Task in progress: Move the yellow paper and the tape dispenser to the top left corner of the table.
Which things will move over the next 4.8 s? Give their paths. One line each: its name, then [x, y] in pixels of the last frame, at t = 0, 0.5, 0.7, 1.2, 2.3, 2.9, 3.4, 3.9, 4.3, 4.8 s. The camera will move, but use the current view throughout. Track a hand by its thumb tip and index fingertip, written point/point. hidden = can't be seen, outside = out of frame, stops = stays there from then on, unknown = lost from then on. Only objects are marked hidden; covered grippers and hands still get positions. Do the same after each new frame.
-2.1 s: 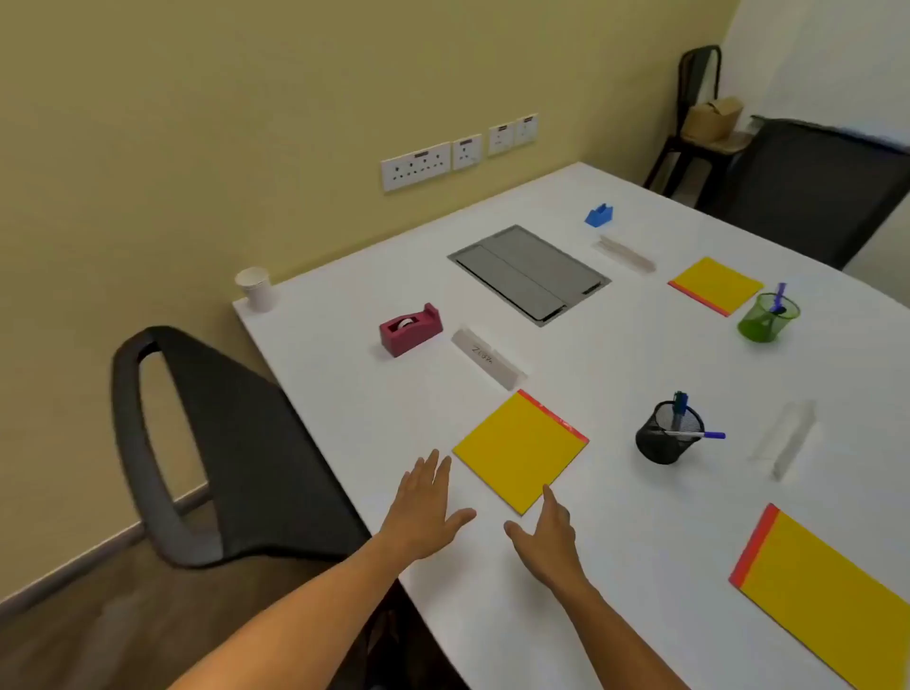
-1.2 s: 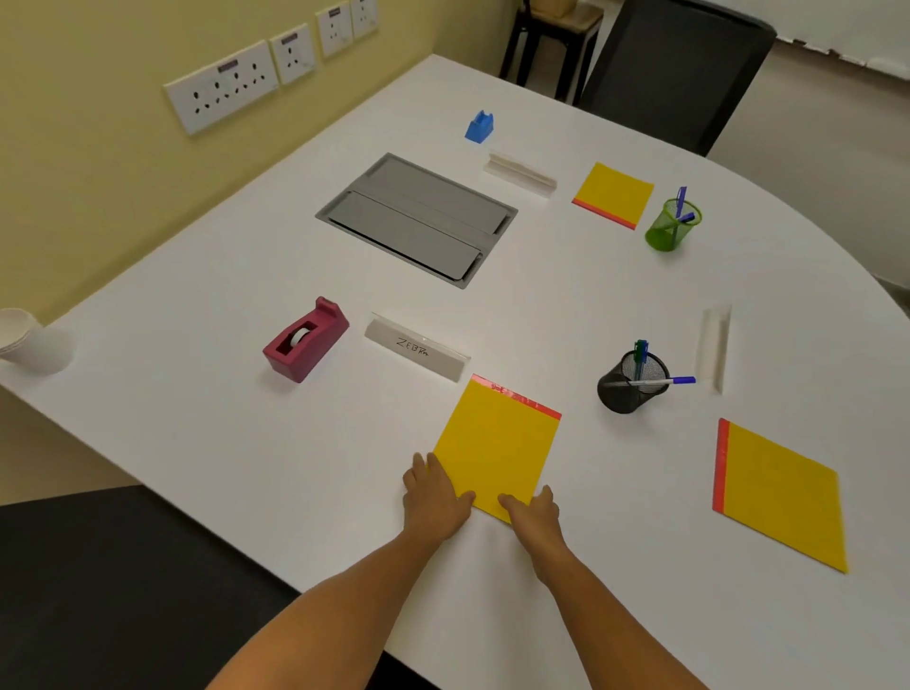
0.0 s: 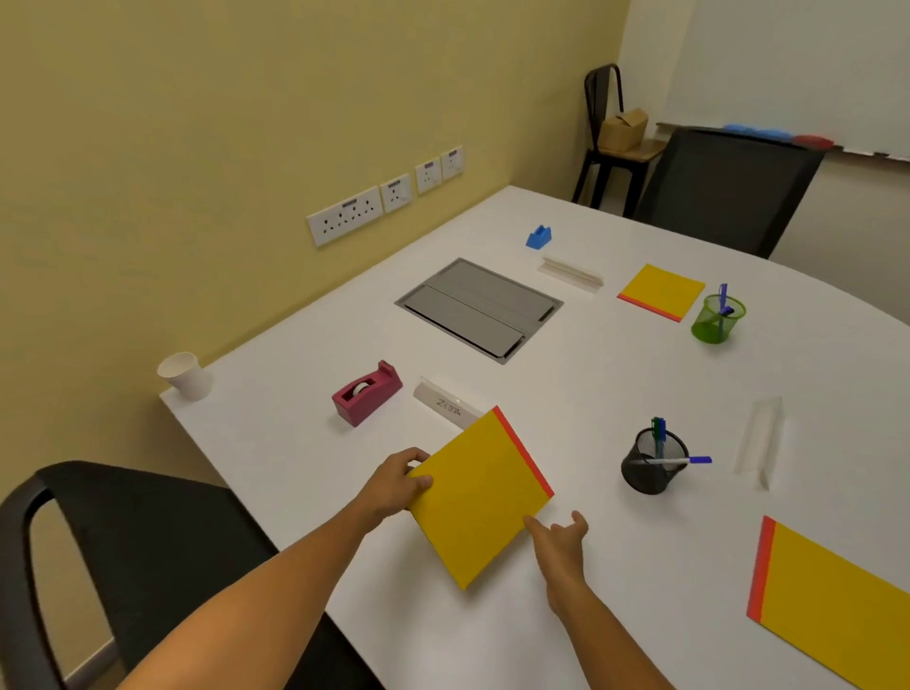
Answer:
yellow notepad with red binding: [481, 494] [437, 457] [411, 450] [368, 437] [409, 324] [409, 291] [405, 280] stops
left hand: [429, 473]/[431, 465] [391, 415]/[400, 407] [374, 402]/[384, 394] [368, 355]/[367, 353] [345, 372]/[330, 359] stops
right hand: [523, 515]/[562, 508] [479, 433]/[503, 420] [449, 423]/[461, 409] [381, 402]/[380, 404] [416, 323]/[409, 318] [405, 297]/[404, 294] [403, 284]/[404, 283] [402, 285]/[399, 282] [373, 342]/[369, 332] [379, 405]/[361, 384]

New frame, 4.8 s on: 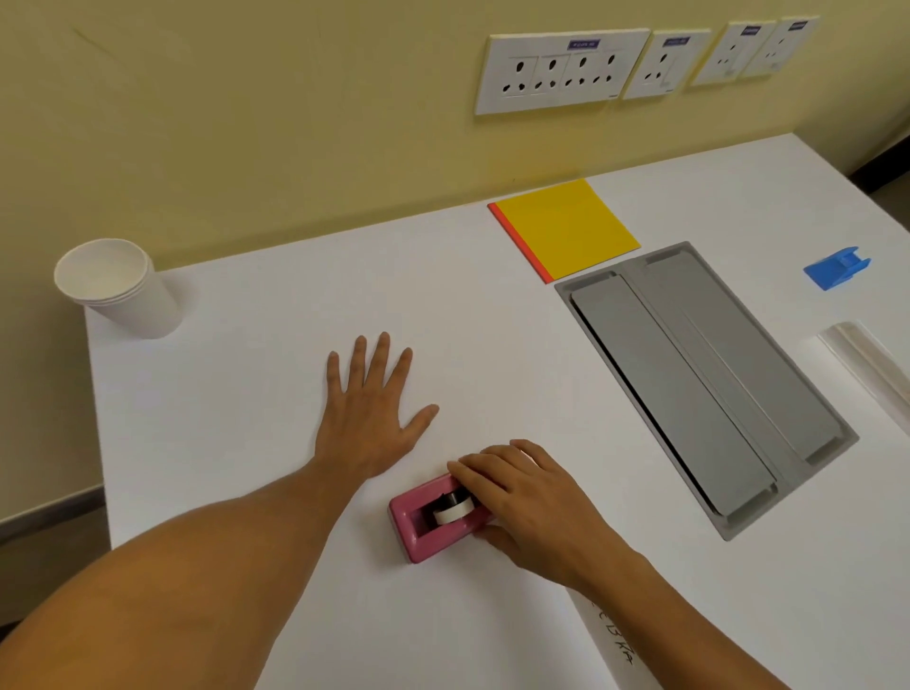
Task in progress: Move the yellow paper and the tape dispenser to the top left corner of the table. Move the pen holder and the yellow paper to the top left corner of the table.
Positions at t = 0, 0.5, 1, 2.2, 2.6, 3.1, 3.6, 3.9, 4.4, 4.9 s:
pink tape dispenser: [444, 514] [507, 362] [470, 238] [475, 245] stops
left hand: [432, 403]/[402, 349] [423, 376]/[394, 329] [426, 375]/[397, 330] [423, 375]/[395, 329] [421, 388]/[396, 342] [571, 552]/[533, 475] outside outside outside outside
right hand: [473, 535]/[454, 472] [508, 406]/[533, 354] [460, 257]/[500, 234] [532, 247]/[540, 257] [598, 388]/[605, 366] outside outside outside outside outside

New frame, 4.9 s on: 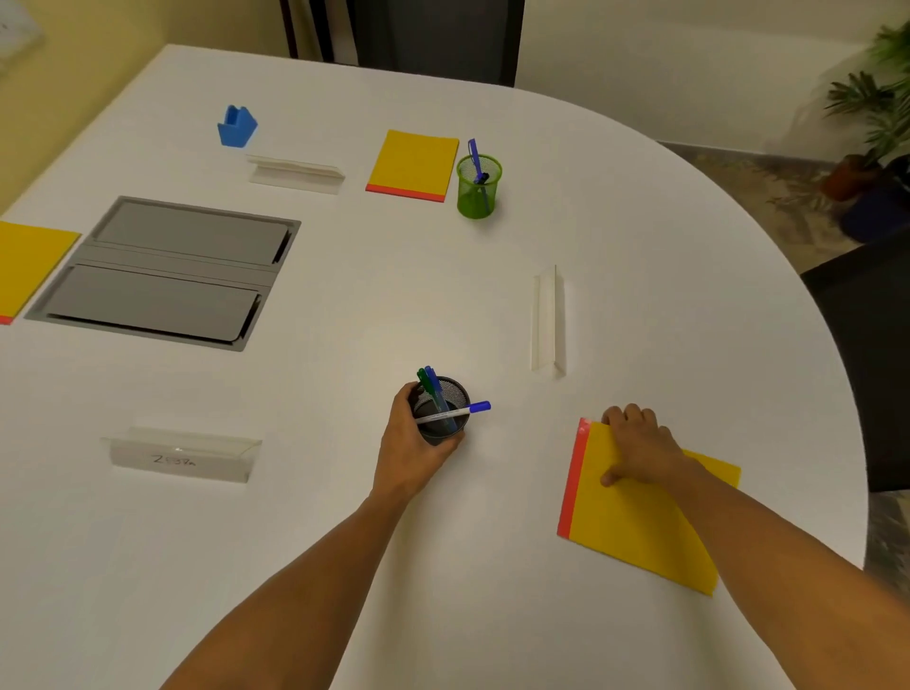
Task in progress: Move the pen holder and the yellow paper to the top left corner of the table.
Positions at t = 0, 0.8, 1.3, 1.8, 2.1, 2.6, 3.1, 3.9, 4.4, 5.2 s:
black mesh pen holder with pens: [439, 408] [271, 463] [14, 468] outside outside outside outside stops
yellow notepad with red binding: [648, 504] [523, 554] [249, 368] [101, 320] [79, 298] [38, 276] [22, 258] outside outside outside
left hand: [468, 431]/[429, 385] [300, 509]/[233, 447] [4, 497]/outside outside outside outside outside stops
right hand: [600, 488]/[607, 425] [516, 485]/[504, 468] [295, 378]/[295, 364] [139, 350]/[144, 322] [108, 328]/[117, 298] [68, 310]/[91, 290] [15, 294]/[30, 279] [8, 309]/[53, 288] [13, 303]/[17, 298] [20, 304]/[34, 301]

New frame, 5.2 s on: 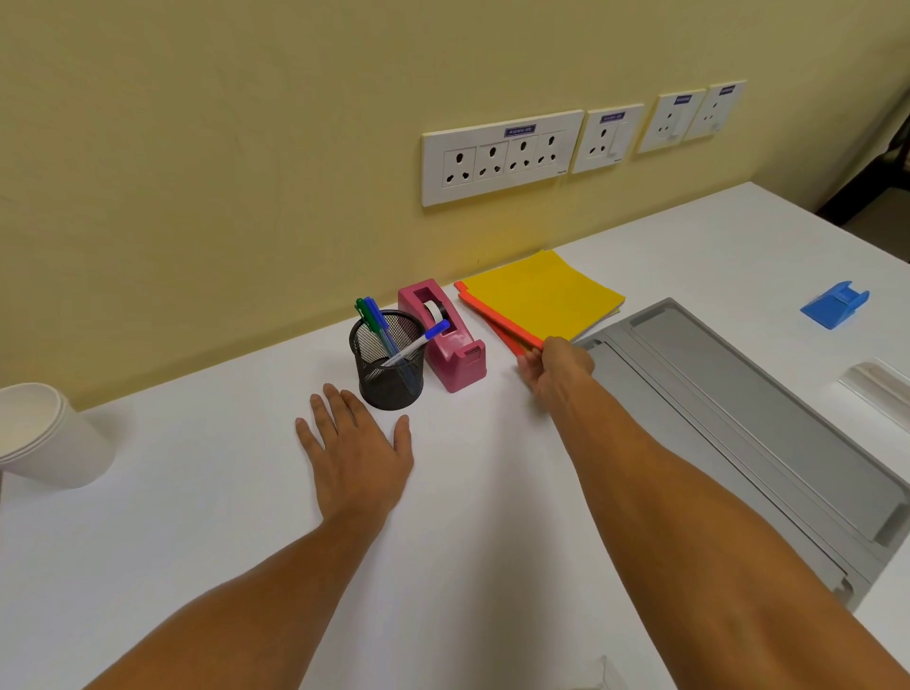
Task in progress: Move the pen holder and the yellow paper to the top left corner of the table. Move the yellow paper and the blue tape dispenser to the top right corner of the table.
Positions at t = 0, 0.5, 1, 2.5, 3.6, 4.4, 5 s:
left hand: [400, 418]/[340, 390] [399, 419]/[340, 391] [399, 419]/[340, 392] [452, 539]/[379, 481] unknown

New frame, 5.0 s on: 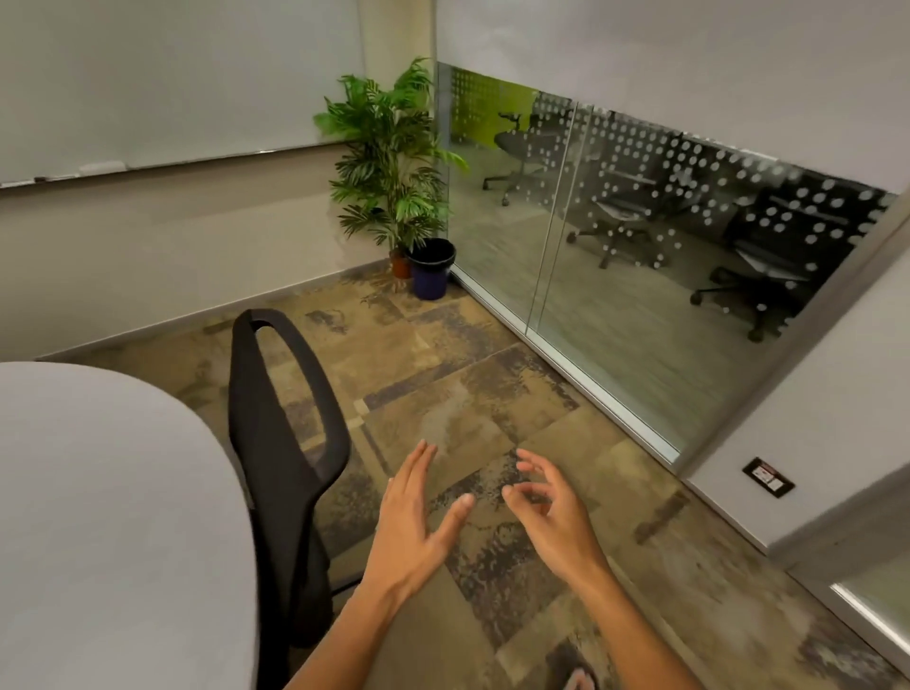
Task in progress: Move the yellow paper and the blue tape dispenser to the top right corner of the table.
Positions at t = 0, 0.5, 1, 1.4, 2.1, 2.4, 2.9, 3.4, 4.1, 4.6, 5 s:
left hand: [471, 495]/[438, 438] [497, 331]/[458, 315] [398, 251]/[367, 255] [300, 225]/[267, 231] [146, 194]/[107, 205] [28, 204]/outside outside outside outside outside outside
right hand: [506, 487]/[515, 450] [524, 323]/[519, 305] [429, 252]/[423, 239] [329, 226]/[321, 216] [163, 200]/[147, 189] [44, 204]/[24, 194] outside outside outside outside outside

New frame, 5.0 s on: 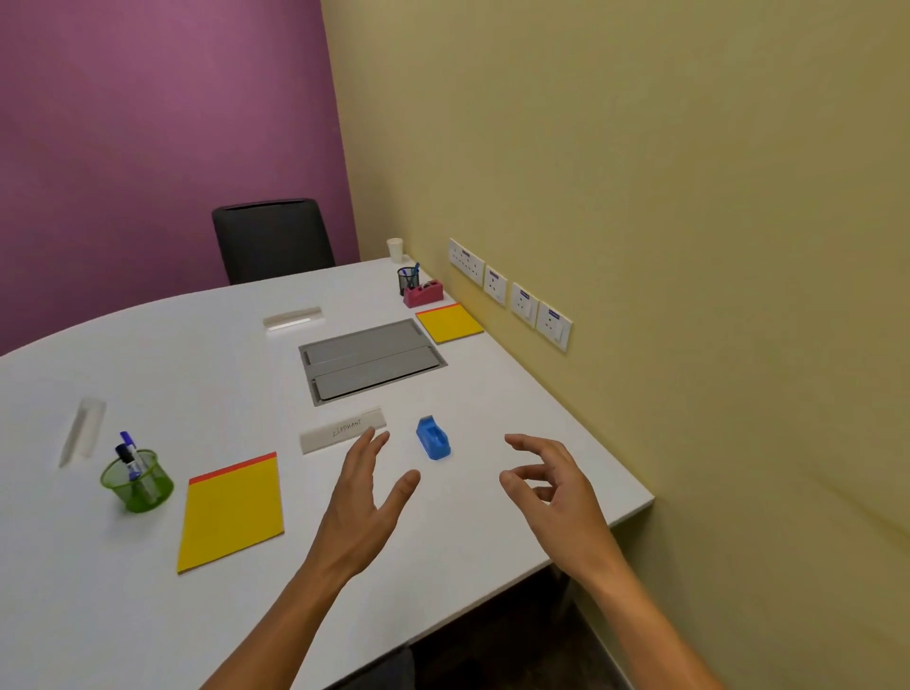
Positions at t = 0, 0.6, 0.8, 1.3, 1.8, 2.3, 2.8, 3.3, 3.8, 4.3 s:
yellow notepad with red binding: [230, 509] [230, 509] [230, 509] [230, 509] [230, 509] [230, 509] [237, 516] [242, 518] [245, 506] [259, 449]
left hand: [412, 473]/[385, 430] [452, 417]/[414, 392] [465, 412]/[424, 394] [402, 418]/[358, 419] [283, 454]/[242, 457] [241, 494]/[204, 502] [235, 510]/[181, 530] [240, 522]/[176, 541] [218, 498]/[206, 518] [241, 447]/[234, 450]
right hand: [503, 476]/[505, 441] [502, 391]/[498, 367] [499, 377]/[493, 355] [451, 395]/[441, 375] [330, 434]/[317, 416] [288, 475]/[281, 463] [274, 490]/[274, 473] [347, 456]/[345, 434] [416, 451]/[438, 414] [428, 450]/[436, 434]

